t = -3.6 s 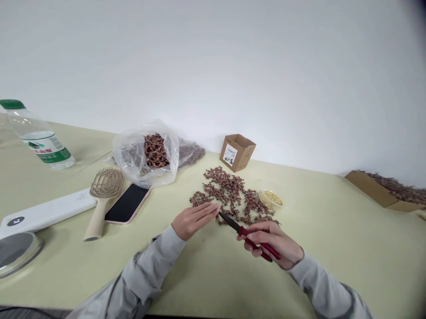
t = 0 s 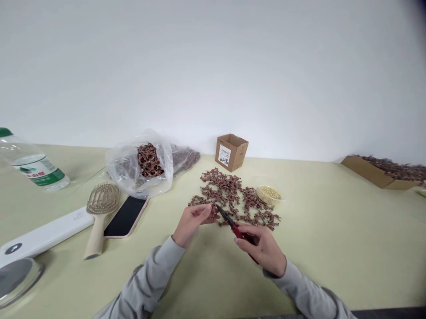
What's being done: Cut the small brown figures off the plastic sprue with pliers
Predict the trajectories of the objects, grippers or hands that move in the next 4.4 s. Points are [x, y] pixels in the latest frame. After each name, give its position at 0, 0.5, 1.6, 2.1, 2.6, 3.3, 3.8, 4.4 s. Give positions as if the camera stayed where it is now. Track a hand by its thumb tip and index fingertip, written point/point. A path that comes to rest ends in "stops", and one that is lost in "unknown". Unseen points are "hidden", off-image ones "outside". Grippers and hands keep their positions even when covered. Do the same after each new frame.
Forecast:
left hand: [211, 207]/[217, 206] [215, 216]/[215, 202] [209, 209]/[211, 196] [204, 201]/[218, 212] [216, 218]/[220, 200] [214, 214]/[220, 204] [211, 209]/[219, 203] [210, 209]/[220, 205]
right hand: [237, 241]/[234, 242] [236, 243]/[231, 240] [235, 247]/[230, 243] stops

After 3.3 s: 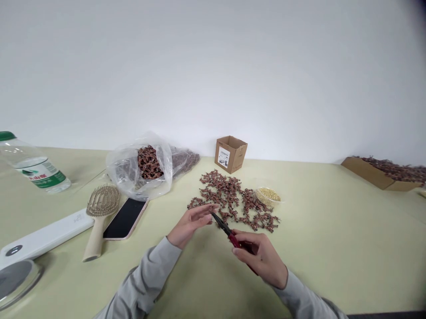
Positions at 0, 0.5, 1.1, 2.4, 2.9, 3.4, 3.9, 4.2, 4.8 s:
red-handled pliers: [234, 239] [233, 240] [234, 238] [233, 240] [231, 241] [232, 240] [238, 236] [240, 236] [242, 234]
small brown knotted piece: [211, 212] [209, 210] [209, 212] [208, 211] [207, 208] [207, 200] [206, 177] [209, 177] [215, 188]
left hand: [212, 216]/[219, 206] [209, 211]/[217, 205] [208, 211]/[218, 207] [209, 211]/[219, 208] [206, 209]/[217, 206] [206, 201]/[214, 192] [210, 187]/[217, 176] [213, 189]/[220, 174] [209, 202]/[218, 169]
right hand: [234, 251]/[229, 247] [233, 252]/[229, 250] [233, 249]/[228, 245] [232, 253]/[228, 247] [230, 256]/[226, 247] [231, 256]/[227, 244] [238, 264]/[233, 239] [240, 265]/[235, 241] [243, 259]/[237, 240]

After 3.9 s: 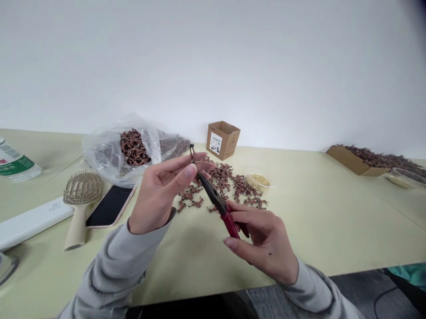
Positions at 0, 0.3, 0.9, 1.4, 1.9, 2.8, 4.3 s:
small brown knotted piece: [194, 158] [197, 158] [203, 169] [201, 178] [199, 179] [193, 180] [201, 191]
left hand: [197, 168]/[206, 157] [201, 170]/[209, 154] [196, 183]/[207, 150] [207, 189]/[210, 169] [196, 182]/[204, 174] [190, 182]/[195, 167] [204, 202]/[206, 184]
right hand: [226, 244]/[222, 221] [229, 245]/[225, 223] [232, 239]/[227, 222] [229, 233]/[225, 221] [224, 234]/[220, 222] [228, 242]/[221, 234] [235, 239]/[227, 233]

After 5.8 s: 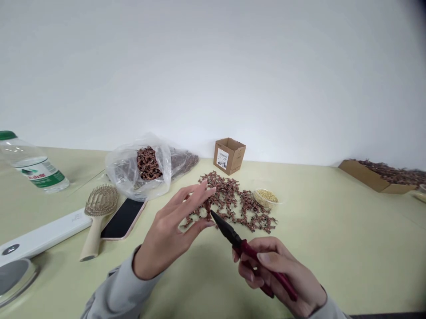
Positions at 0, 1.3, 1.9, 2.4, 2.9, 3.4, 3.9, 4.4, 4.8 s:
red-handled pliers: [246, 249] [246, 252] [244, 246] [246, 251] [246, 257] [246, 266] [239, 254] [239, 237] [236, 229]
small brown knotted piece: [208, 209] [209, 213] [210, 230] [209, 236] [210, 235] [208, 225] [195, 222] [193, 212] [196, 210]
left hand: [209, 219]/[215, 188] [212, 227]/[215, 193] [207, 227]/[224, 212] [207, 237]/[224, 218] [214, 256]/[222, 214] [213, 239]/[219, 208] [197, 220]/[201, 210] [192, 204]/[198, 202] [195, 203]/[199, 198]
right hand: [261, 258]/[248, 254] [264, 271]/[251, 260] [254, 267]/[248, 257] [257, 265]/[250, 258] [256, 274]/[248, 268] [257, 291]/[249, 268] [246, 264]/[240, 263] [240, 242]/[235, 239] [203, 250]/[201, 247]

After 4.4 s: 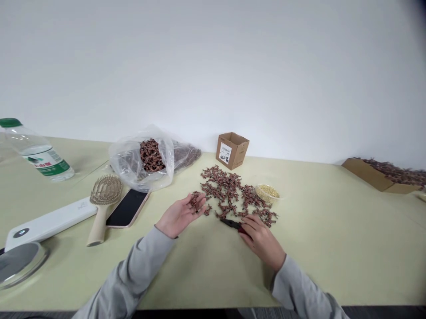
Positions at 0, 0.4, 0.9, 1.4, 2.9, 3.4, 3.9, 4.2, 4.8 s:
small brown knotted piece: [195, 204] [198, 202] [203, 207] [204, 206] [202, 204] [203, 200] stops
left hand: [194, 196]/[200, 194] [197, 195]/[201, 190] [202, 202]/[205, 198] [203, 201]/[209, 195] [205, 207]/[206, 200] [202, 197]/[206, 197] [199, 195]/[206, 194] [205, 201]/[205, 194] [206, 205]/[205, 197]
right hand: [240, 234]/[236, 231] [204, 241]/[202, 237] [203, 238]/[203, 239] [219, 207]/[218, 208] [209, 205]/[204, 197] [212, 199]/[209, 194] [210, 199]/[212, 192] [213, 196]/[213, 191] [214, 199]/[212, 195]

